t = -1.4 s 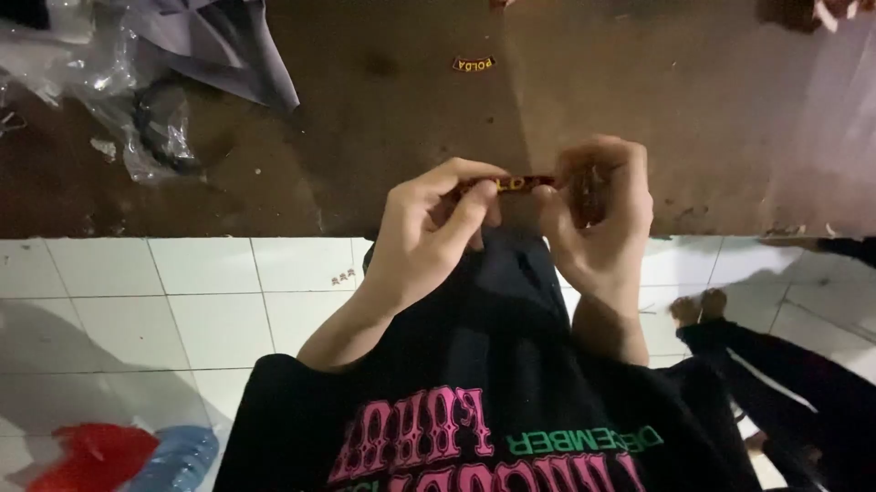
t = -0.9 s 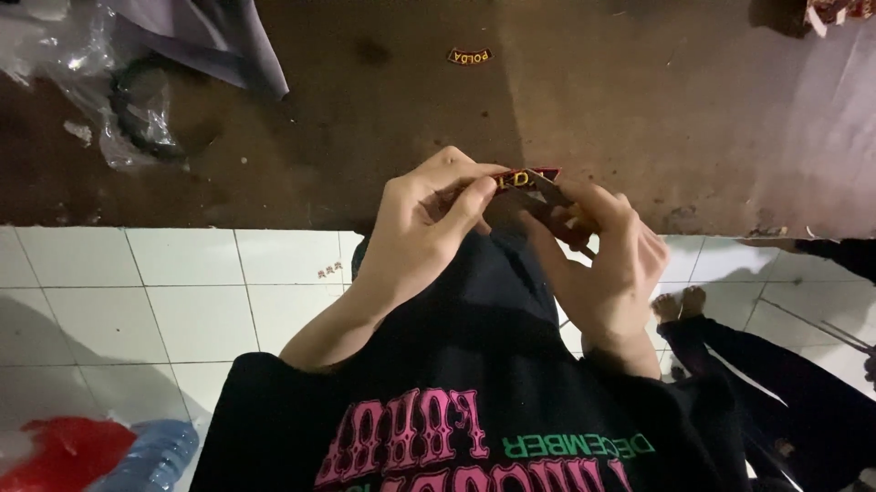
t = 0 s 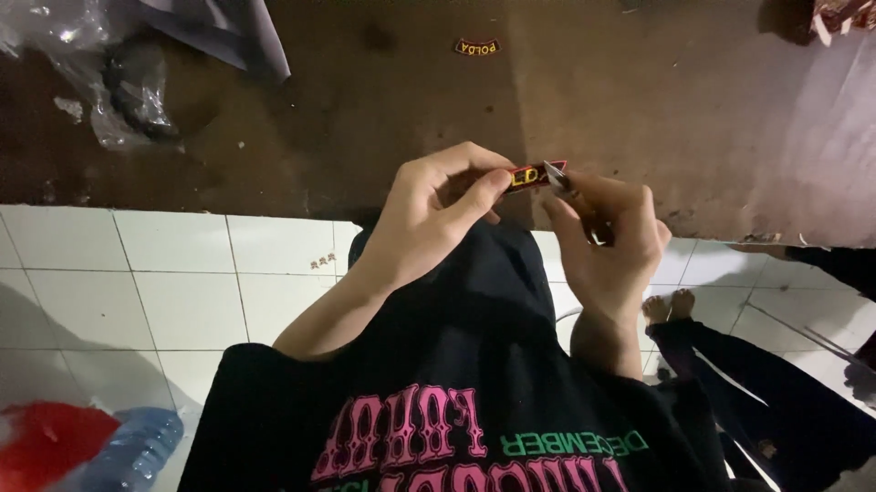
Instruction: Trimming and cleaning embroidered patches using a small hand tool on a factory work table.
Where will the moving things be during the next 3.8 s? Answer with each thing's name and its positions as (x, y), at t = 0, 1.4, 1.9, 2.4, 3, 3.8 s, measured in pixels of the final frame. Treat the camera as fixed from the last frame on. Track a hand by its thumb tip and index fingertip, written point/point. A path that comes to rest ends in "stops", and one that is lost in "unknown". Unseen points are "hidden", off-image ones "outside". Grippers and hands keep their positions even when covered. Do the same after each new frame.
curved POLDA embroidered patch: (520, 178) (541, 188) (542, 177) (543, 175) (550, 199) (581, 228)
small thread snips: (575, 200) (569, 206) (572, 211) (583, 210) (592, 216) (648, 243)
left hand: (507, 176)/(521, 180) (529, 205)/(537, 186) (527, 202)/(534, 177) (521, 183)/(536, 171) (531, 203)/(543, 195) (595, 234)/(604, 230)
right hand: (551, 193)/(577, 184) (535, 202)/(585, 180) (542, 208)/(592, 185) (556, 206)/(598, 190) (566, 210)/(592, 198) (609, 224)/(613, 225)

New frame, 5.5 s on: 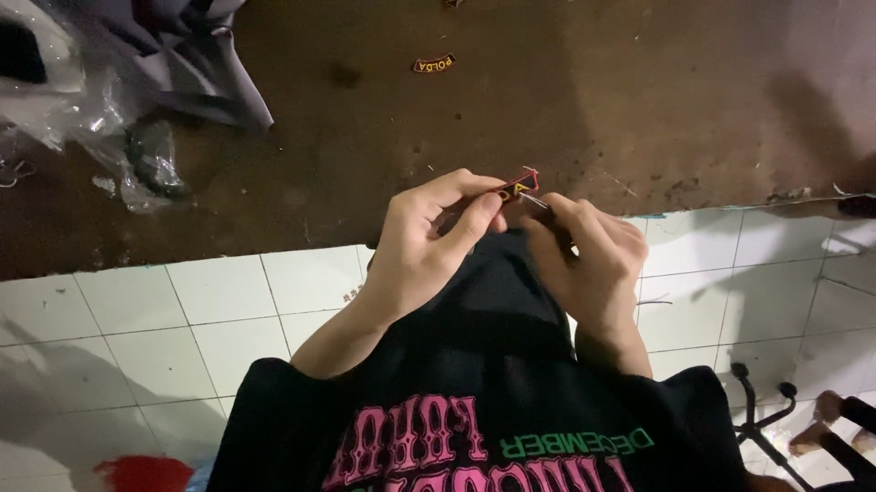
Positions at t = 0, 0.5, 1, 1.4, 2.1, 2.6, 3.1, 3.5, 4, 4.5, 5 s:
curved POLDA embroidered patch: (497, 200) (499, 198) (492, 194) (502, 188) (509, 167) (508, 172) (507, 170) (503, 175) (504, 172) (507, 171) (521, 186)
small thread snips: (553, 216) (546, 219) (553, 211) (573, 191) (606, 161) (561, 224) (545, 208) (535, 208) (531, 202) (534, 195) (587, 198)
left hand: (495, 200)/(514, 195) (497, 200)/(517, 199) (489, 199)/(512, 195) (499, 188)/(519, 189) (483, 182)/(494, 178) (480, 180)/(490, 174) (487, 185)/(493, 179) (483, 185)/(490, 189) (479, 188)/(491, 181) (484, 185)/(495, 179) (496, 191)/(510, 185)
right hand: (529, 216)/(538, 203) (521, 224)/(542, 206) (528, 216)/(551, 199) (498, 192)/(516, 175) (572, 145)/(564, 130) (533, 224)/(564, 216) (520, 205)/(558, 188) (519, 208)/(548, 185) (510, 210)/(539, 175) (512, 201)/(536, 185) (508, 191)/(581, 121)

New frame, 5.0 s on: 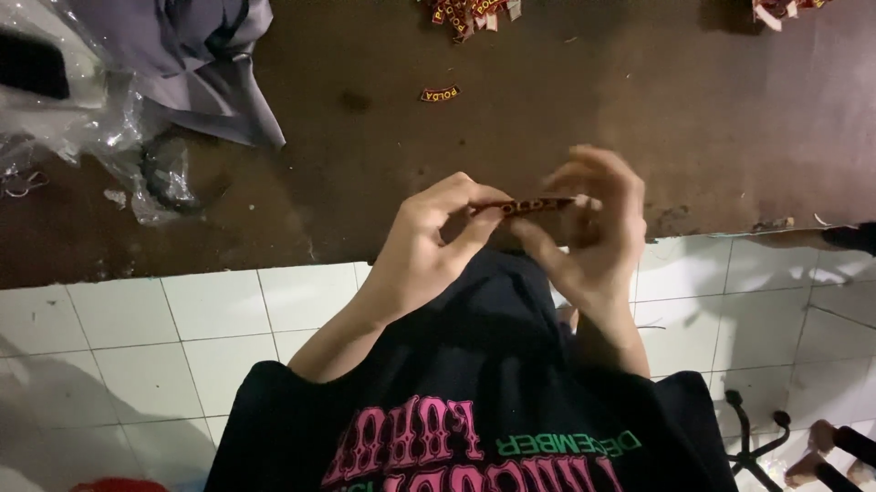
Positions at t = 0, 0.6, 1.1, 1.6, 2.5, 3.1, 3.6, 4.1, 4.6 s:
curved POLDA embroidered patch: (523, 206) (526, 194) (523, 192) (525, 185) (529, 184) (538, 198) (522, 182) (520, 185) (517, 176)
small thread snips: (583, 219) (542, 233) (535, 225) (535, 226) (535, 219) (531, 216) (532, 218) (540, 222) (529, 217)
left hand: (499, 211)/(513, 206) (482, 202)/(491, 205) (485, 210)/(490, 214) (483, 206)/(491, 210) (489, 196)/(498, 187) (497, 211)/(501, 204) (489, 207)/(492, 200) (478, 201)/(482, 197) (483, 201)/(484, 201)
right hand: (510, 211)/(578, 149) (523, 233)/(557, 206) (519, 228)/(548, 205) (508, 230)/(536, 212) (516, 220)/(545, 204) (511, 225)/(544, 206) (521, 227)/(538, 213) (515, 224)/(550, 202) (507, 221)/(539, 201)

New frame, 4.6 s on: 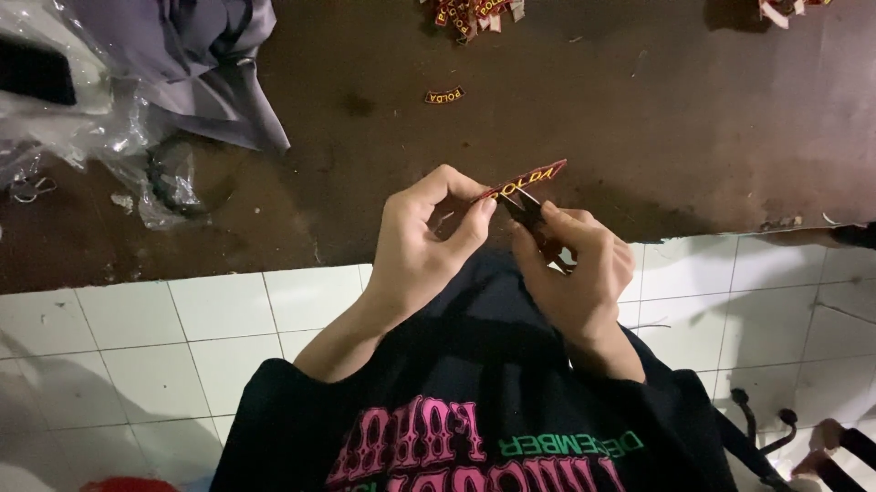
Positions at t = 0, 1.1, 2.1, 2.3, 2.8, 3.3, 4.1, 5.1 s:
curved POLDA embroidered patch: (524, 180) (518, 202) (523, 217) (517, 203) (498, 170) (568, 154) stops
curved POLDA embroidered patch: (443, 96) (443, 96) (443, 96) (443, 96) (443, 96) (443, 96) (487, 74) (446, 160)
small thread snips: (537, 221) (637, 211) (584, 205) (592, 192) (564, 191) (596, 152) (484, 108) (521, 168)
left hand: (490, 206)/(491, 206) (489, 209)/(491, 204) (514, 195)/(520, 208) (425, 148)/(461, 136) (408, 167)/(419, 174) (361, 158)/(375, 154) (434, 164)/(435, 159) (447, 161)/(457, 167)
right hand: (514, 224)/(546, 206) (563, 209)/(606, 161) (527, 202)/(530, 205) (536, 187)/(542, 200) (533, 186)/(539, 190) (587, 163)/(600, 163) (481, 122)/(491, 112) (484, 172)/(483, 177)

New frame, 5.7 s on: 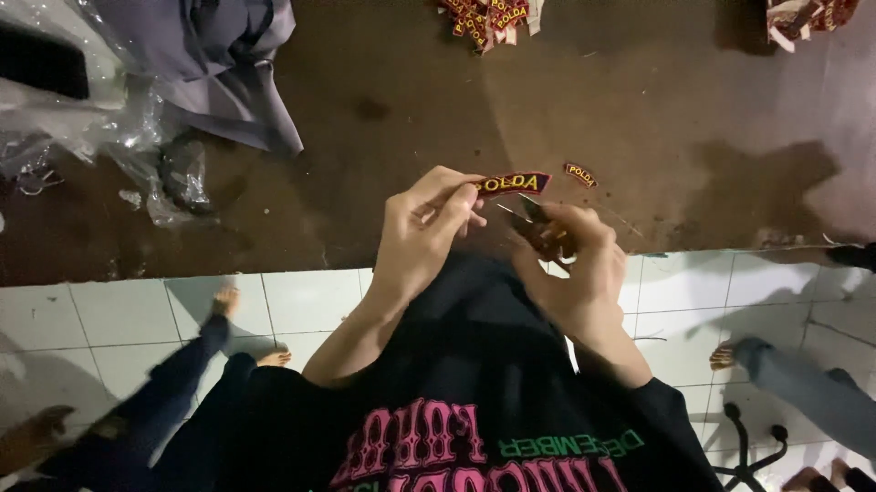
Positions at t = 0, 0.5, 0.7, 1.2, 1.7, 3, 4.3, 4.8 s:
curved POLDA embroidered patch: (509, 183) (512, 192) (510, 192) (510, 191) (518, 196) (521, 203) (514, 203) (514, 213)
small thread snips: (543, 227) (535, 225) (532, 225) (521, 228) (610, 231) (558, 225) (548, 224) (543, 230)
left hand: (472, 189)/(489, 184) (483, 202)/(502, 201) (485, 206)/(505, 212) (481, 208)/(498, 228) (480, 207)/(503, 206) (497, 219)/(517, 205) (501, 220)/(513, 211) (501, 229)/(515, 219)
right hand: (513, 243)/(544, 215) (511, 232)/(547, 203) (515, 233)/(535, 209) (508, 234)/(527, 214) (565, 226)/(624, 176) (537, 229)/(553, 222) (532, 224)/(541, 227) (519, 236)/(533, 230)

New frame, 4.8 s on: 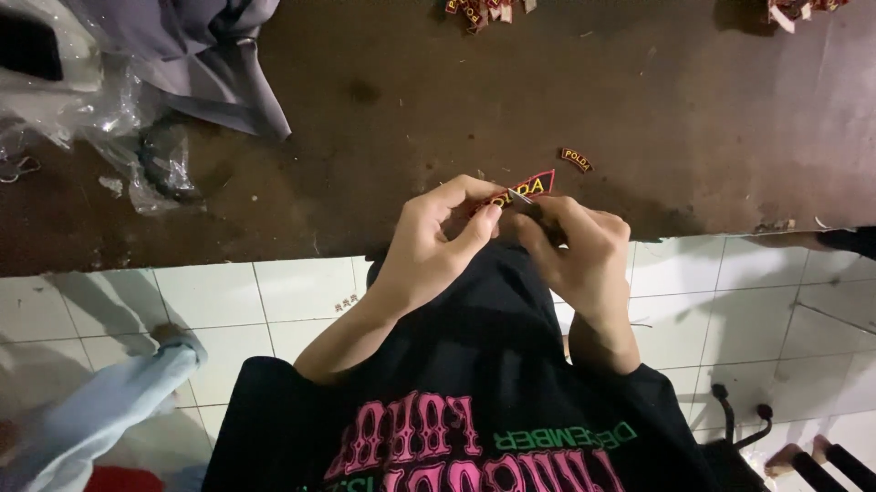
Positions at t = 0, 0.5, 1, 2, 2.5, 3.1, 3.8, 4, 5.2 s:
curved POLDA embroidered patch: (513, 195) (510, 191) (506, 197) (482, 179) (494, 188) stops
small thread snips: (539, 215) (531, 216) (551, 201) (564, 198) (552, 209) (549, 203) (542, 199) (540, 201) (550, 217)
left hand: (497, 213)/(511, 203) (494, 209)/(508, 195) (503, 208)/(506, 192) (474, 182)/(485, 185) (488, 189)/(499, 187) (491, 190)/(502, 188) (494, 197)/(499, 188) (498, 199)/(508, 188) (494, 192)/(505, 184)
right hand: (515, 221)/(530, 215) (507, 223)/(523, 211) (519, 202)/(525, 207) (529, 197)/(561, 181) (530, 208)/(545, 203) (532, 204)/(540, 197) (521, 209)/(542, 192) (514, 207)/(535, 189) (524, 221)/(536, 210)

